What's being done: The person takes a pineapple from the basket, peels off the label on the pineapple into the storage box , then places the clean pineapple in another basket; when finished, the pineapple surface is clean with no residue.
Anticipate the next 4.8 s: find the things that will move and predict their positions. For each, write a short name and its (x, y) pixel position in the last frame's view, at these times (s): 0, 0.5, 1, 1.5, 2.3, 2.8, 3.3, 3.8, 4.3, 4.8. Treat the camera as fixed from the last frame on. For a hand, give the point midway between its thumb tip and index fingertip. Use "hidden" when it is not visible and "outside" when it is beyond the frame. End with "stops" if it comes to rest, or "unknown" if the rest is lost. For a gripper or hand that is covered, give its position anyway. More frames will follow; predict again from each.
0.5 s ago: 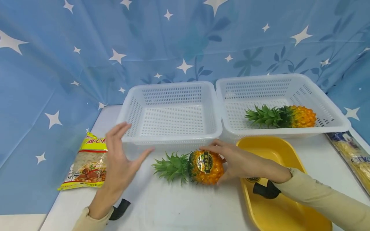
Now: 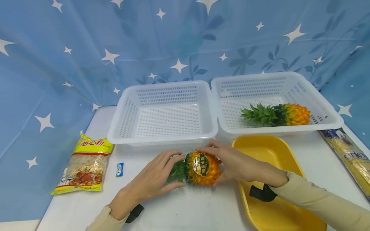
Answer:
round black and gold sticker label: (201, 165) (201, 165) (201, 165) (198, 168) (203, 171) (249, 170) (275, 191) (272, 190) stops
right hand: (205, 169) (207, 168) (199, 162) (195, 170) (209, 172) (252, 168) (270, 187) (269, 185) (271, 192) (273, 194)

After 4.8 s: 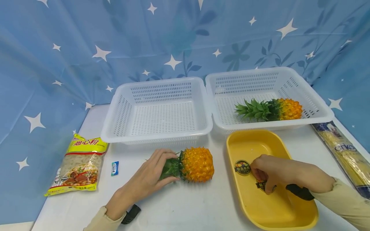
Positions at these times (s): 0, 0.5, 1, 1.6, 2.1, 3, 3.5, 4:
small pineapple with green crown: (186, 166) (187, 166) (186, 168) (187, 170) (188, 171) (234, 136) (270, 80) (273, 78)
left hand: (181, 169) (180, 170) (180, 173) (181, 173) (182, 175) (172, 150) (226, 146) (231, 125)
right hand: (266, 188) (224, 164) (198, 168) (197, 174) (199, 176) (249, 144) (289, 86) (292, 82)

